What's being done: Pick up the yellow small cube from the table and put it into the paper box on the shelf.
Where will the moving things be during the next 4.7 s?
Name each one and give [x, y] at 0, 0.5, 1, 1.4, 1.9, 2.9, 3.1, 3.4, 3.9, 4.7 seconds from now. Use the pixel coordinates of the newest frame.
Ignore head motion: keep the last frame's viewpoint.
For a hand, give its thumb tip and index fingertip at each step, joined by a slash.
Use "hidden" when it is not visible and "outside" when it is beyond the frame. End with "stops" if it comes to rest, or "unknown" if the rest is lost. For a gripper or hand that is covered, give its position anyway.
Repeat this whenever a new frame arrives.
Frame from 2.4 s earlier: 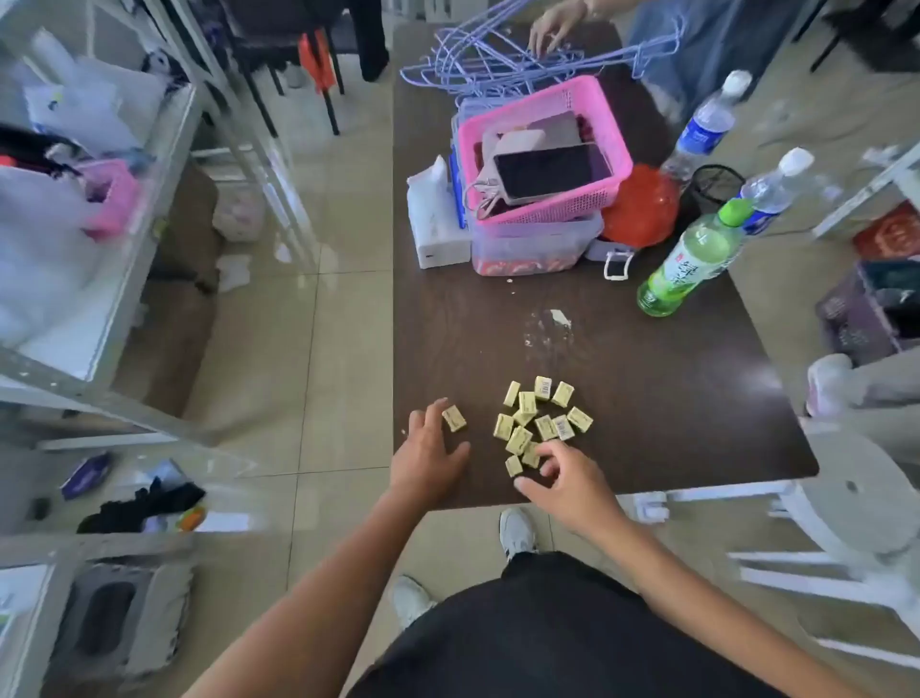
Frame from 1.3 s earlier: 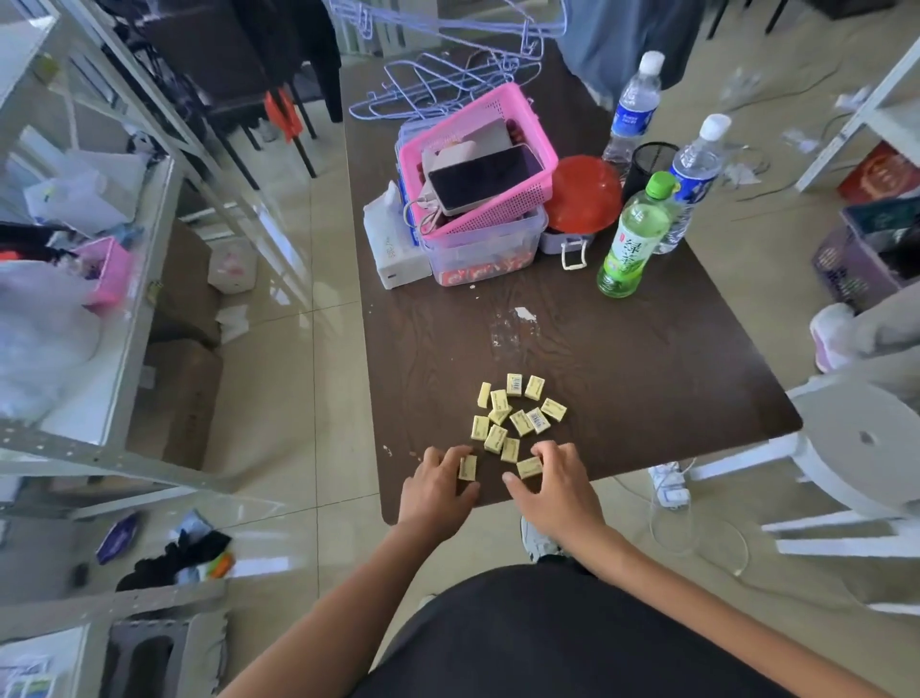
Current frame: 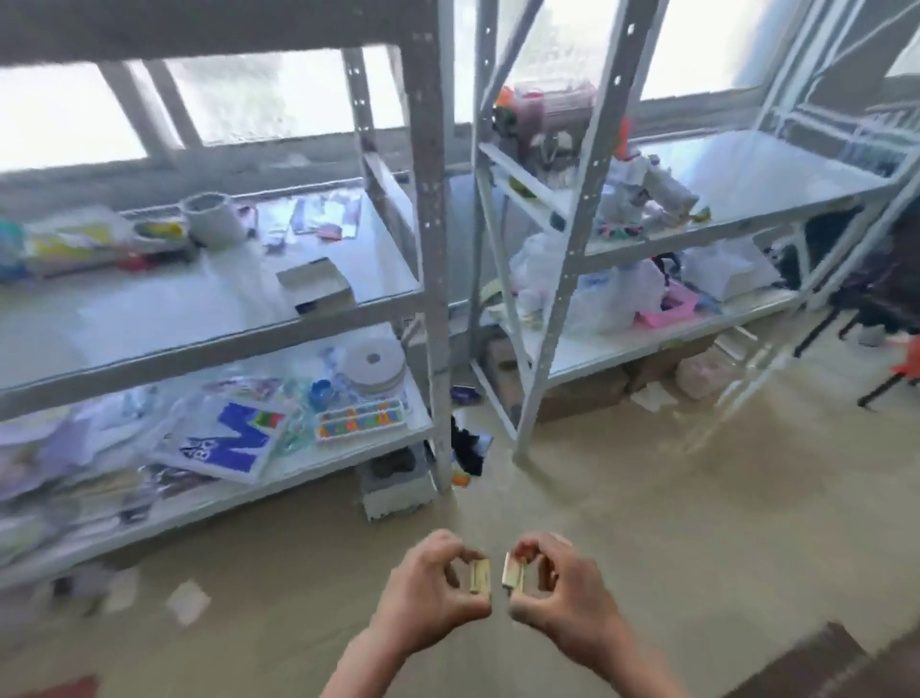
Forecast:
small yellow cube: [480, 576] [357, 390] [276, 291] [288, 275] [275, 278] stops
small yellow cube: [513, 571] [400, 384] [326, 281] [299, 275] [291, 280] stops
left hand: [490, 604]/[488, 573] [374, 404]/[363, 378] [289, 297]/[278, 284] [289, 274]/[286, 270] [277, 278]/[276, 261] [287, 331]/[278, 323] [316, 374]/[312, 370] [351, 382]/[345, 378] [483, 509]/[480, 493] outside
right hand: [515, 611]/[513, 568] [398, 403]/[395, 379] [329, 287]/[319, 268] [293, 268]/[286, 270] [286, 272]/[278, 262] [345, 306]/[344, 296] [383, 351]/[378, 336] [409, 379]/[408, 369] [569, 560]/[577, 548] outside

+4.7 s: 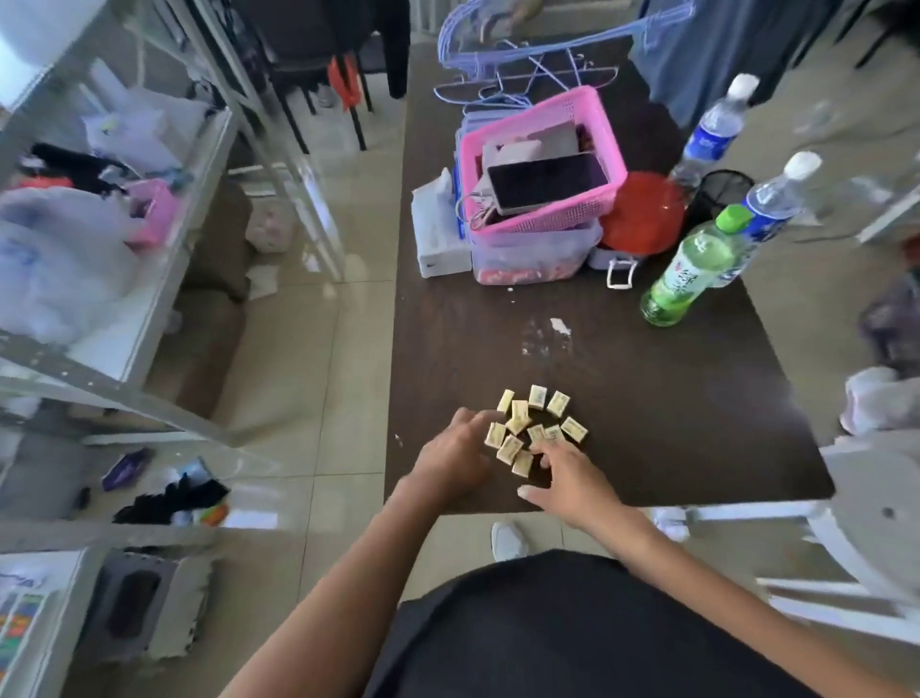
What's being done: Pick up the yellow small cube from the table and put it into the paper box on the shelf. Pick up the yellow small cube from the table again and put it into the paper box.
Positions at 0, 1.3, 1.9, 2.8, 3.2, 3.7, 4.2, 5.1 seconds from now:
small yellow cube: [496, 435] [40, 662] outside outside outside outside stops
small yellow cube: [522, 463] [78, 576] outside outside outside outside stops
left hand: [487, 456]/[504, 416] [34, 690]/[19, 661] outside outside outside outside outside outside
right hand: [519, 489]/[529, 450] [69, 609]/[42, 587] outside outside outside outside outside outside

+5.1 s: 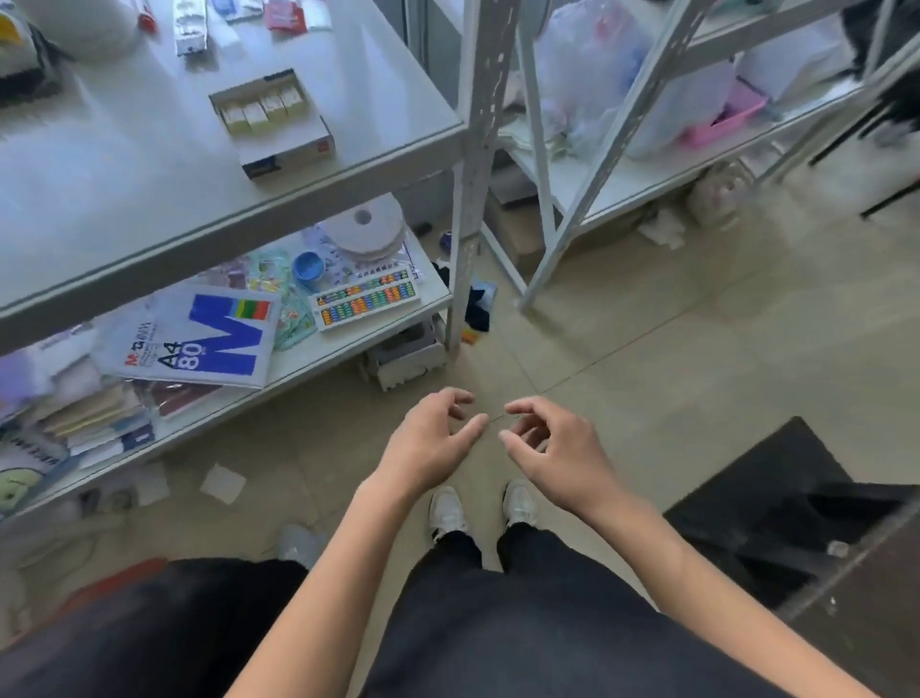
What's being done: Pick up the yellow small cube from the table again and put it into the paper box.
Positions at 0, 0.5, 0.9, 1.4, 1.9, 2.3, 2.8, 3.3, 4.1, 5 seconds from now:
small yellow cube: outside outside outside outside outside outside [829, 652] [660, 521] [402, 320] [278, 140]
small yellow cube: hidden outside outside outside outside outside outside [820, 614] [482, 297] [303, 105]
small yellow cube: outside outside outside outside outside outside outside [784, 593] [473, 303] [293, 112]
left hand: [487, 415]/[474, 395] [741, 548]/[715, 511] outside outside outside outside [853, 690]/[824, 636] [687, 556]/[657, 517] [428, 328]/[398, 320] [283, 114]/[253, 101]
right hand: [501, 434]/[503, 412] [792, 558]/[798, 533] outside outside outside outside outside [776, 603]/[793, 594] [469, 317]/[474, 301] [298, 113]/[296, 83]

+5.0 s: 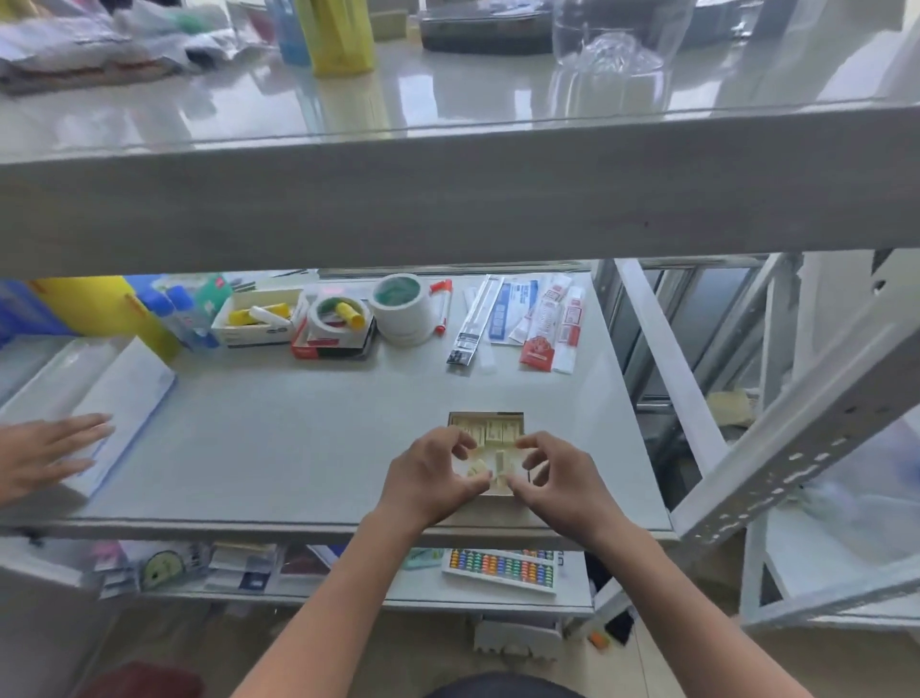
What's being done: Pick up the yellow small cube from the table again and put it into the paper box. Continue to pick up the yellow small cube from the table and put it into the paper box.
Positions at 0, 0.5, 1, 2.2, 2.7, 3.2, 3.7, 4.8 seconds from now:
left hand: [491, 472]/[474, 447] [502, 518]/[485, 495] outside unknown
right hand: [505, 477]/[515, 444] [513, 502]/[517, 483] outside unknown

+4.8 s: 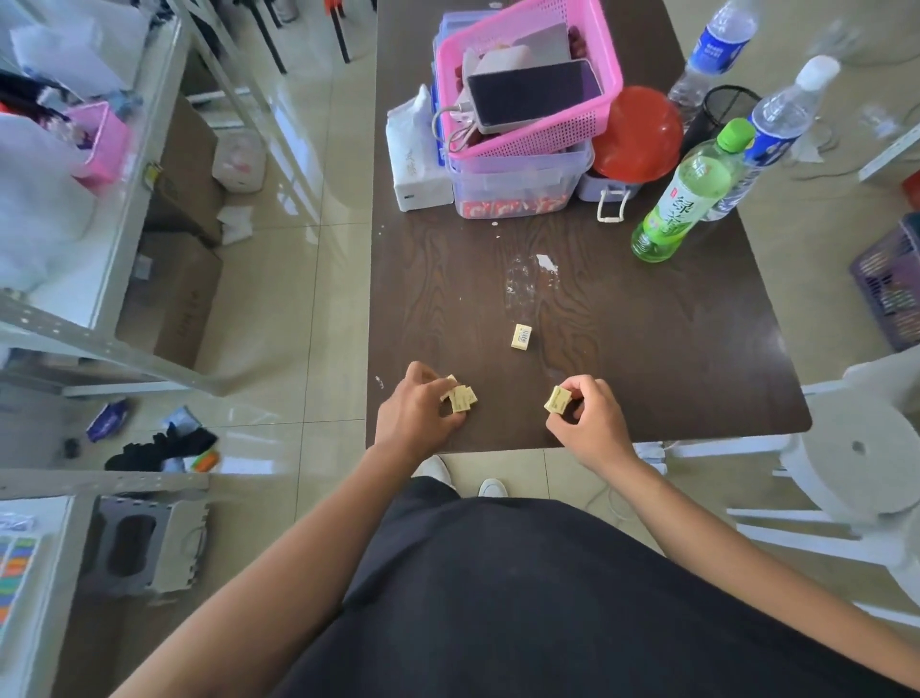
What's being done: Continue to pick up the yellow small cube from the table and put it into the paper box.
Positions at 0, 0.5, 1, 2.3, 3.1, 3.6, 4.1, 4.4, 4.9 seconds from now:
small yellow cube: [457, 399] [445, 381] [453, 396] outside outside outside stops
small yellow cube: [466, 394] [459, 396] [459, 399] outside outside outside outside outside hidden
small yellow cube: [561, 400] [555, 406] [556, 408] outside outside outside outside outside hidden
small yellow cube: [553, 402] [549, 406] [549, 410] outside outside outside outside outside hidden
left hand: [461, 410]/[457, 384] [461, 413]/[451, 388] [446, 409]/[463, 385] outside outside outside outside outside outside
right hand: [554, 418]/[558, 398] [547, 424]/[557, 405] [549, 427]/[557, 405] outside outside outside outside outside [151, 388]/[150, 369]

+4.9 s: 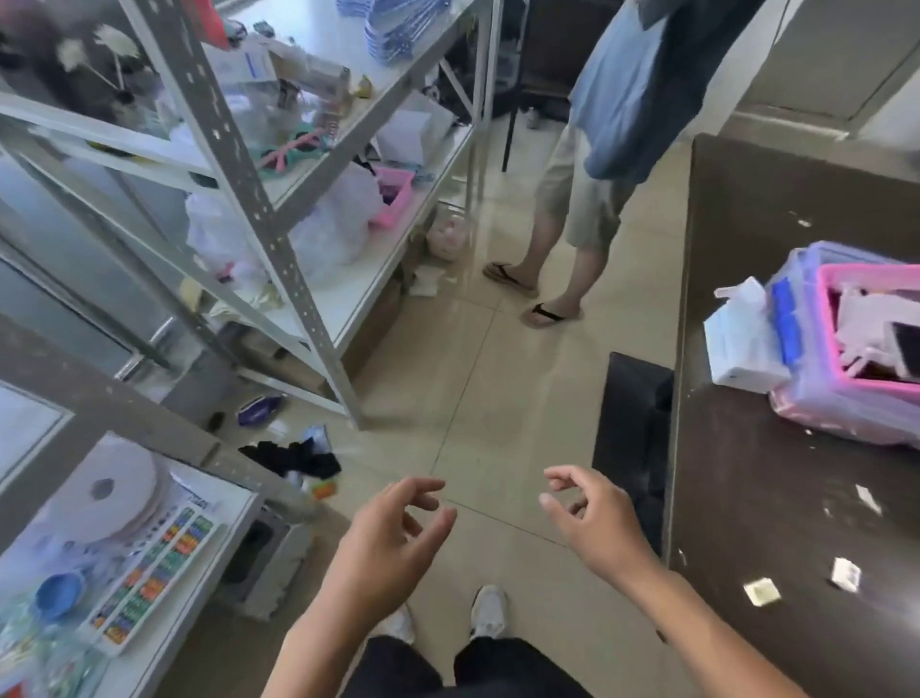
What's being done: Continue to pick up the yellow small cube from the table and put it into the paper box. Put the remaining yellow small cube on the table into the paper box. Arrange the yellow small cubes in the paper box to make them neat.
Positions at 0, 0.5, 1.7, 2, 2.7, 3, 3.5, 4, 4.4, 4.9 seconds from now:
small yellow cube: [762, 591] hidden [671, 577] [322, 694] outside hidden hidden hidden hidden hidden
small yellow cube: [845, 574] [845, 574] [687, 536] [473, 486] outside outside outside outside hidden hidden
left hand: [453, 510]/[449, 482] [645, 531]/[644, 510] [663, 569]/[641, 543] [361, 665]/[345, 664] outside outside outside outside outside outside
right hand: [545, 499]/[543, 477] [767, 610]/[776, 587] [679, 565]/[693, 542] [480, 530]/[481, 502] outside outside outside outside outside outside

